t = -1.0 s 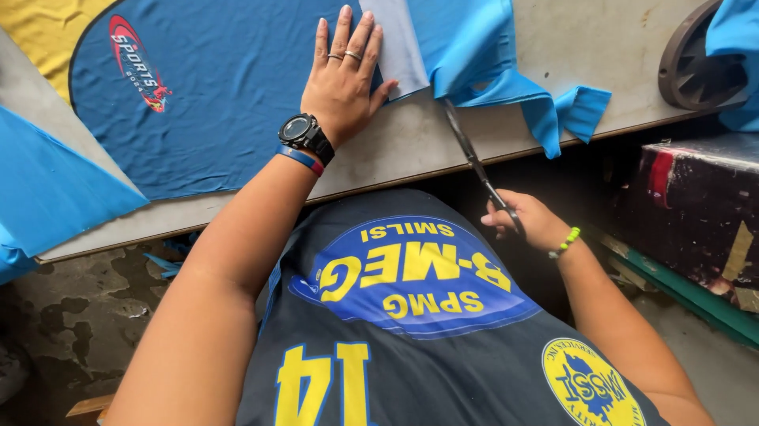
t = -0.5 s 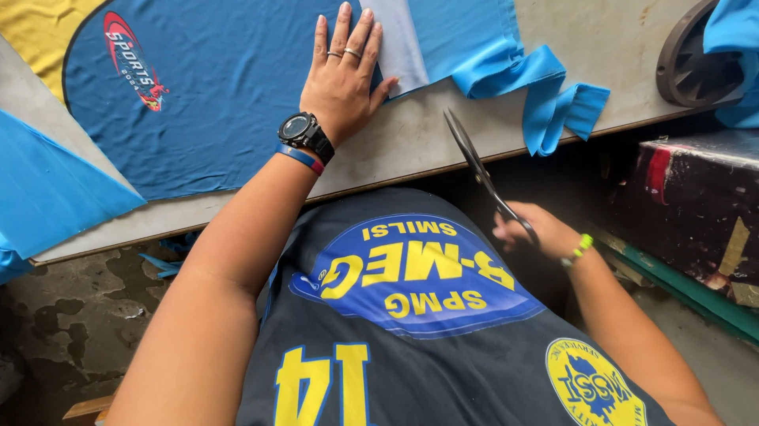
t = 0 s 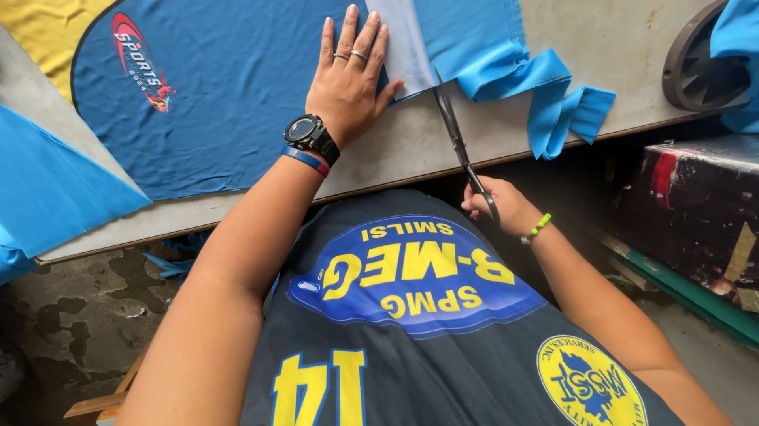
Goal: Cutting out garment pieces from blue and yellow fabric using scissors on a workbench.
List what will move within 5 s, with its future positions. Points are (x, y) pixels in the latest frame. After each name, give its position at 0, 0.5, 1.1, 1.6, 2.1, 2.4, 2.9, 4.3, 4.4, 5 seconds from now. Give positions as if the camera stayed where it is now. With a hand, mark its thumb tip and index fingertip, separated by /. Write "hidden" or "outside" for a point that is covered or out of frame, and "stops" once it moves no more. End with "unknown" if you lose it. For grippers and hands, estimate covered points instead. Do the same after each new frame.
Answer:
black-handled scissors: (459, 146) (462, 136) (453, 125) (454, 117) (446, 96) (439, 72) (431, 35) outside outside outside
right hand: (465, 201)/(469, 204) (463, 191)/(467, 194) (452, 180)/(459, 187) (455, 172)/(460, 181) (448, 158)/(458, 167) (441, 133)/(447, 142) (433, 105)/(436, 115) (417, 28)/(425, 47) (412, 18)/(422, 36) outside

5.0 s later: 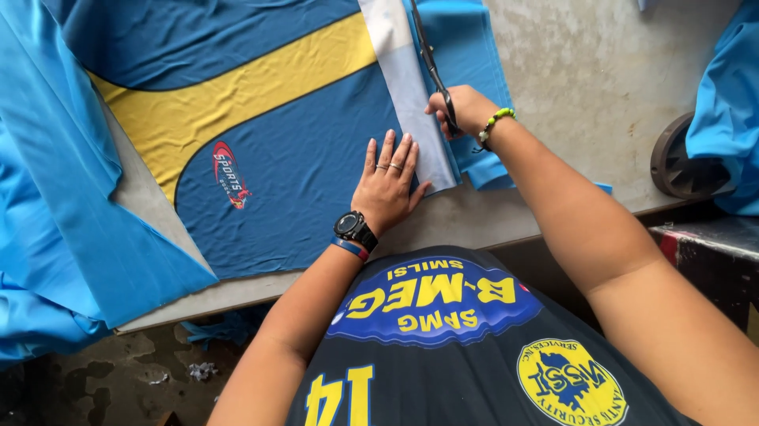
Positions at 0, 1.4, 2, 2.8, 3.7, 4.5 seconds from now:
black-handled scissors: (427, 54) outside outside outside outside (631, 134)
light blue fabric strip: (474, 73) (474, 73) (474, 73) (474, 73) (474, 73) (526, 81)
left hand: (432, 181)/(419, 143) (430, 183)/(417, 144) (430, 185)/(416, 146) (430, 183)/(415, 144) (430, 184)/(415, 144) (517, 165)/(524, 163)
right hand: (428, 106)/(437, 118) (410, 46)/(419, 57) (393, 10)/(409, 23) outside (460, 13)/(489, 40) (575, 178)/(572, 187)

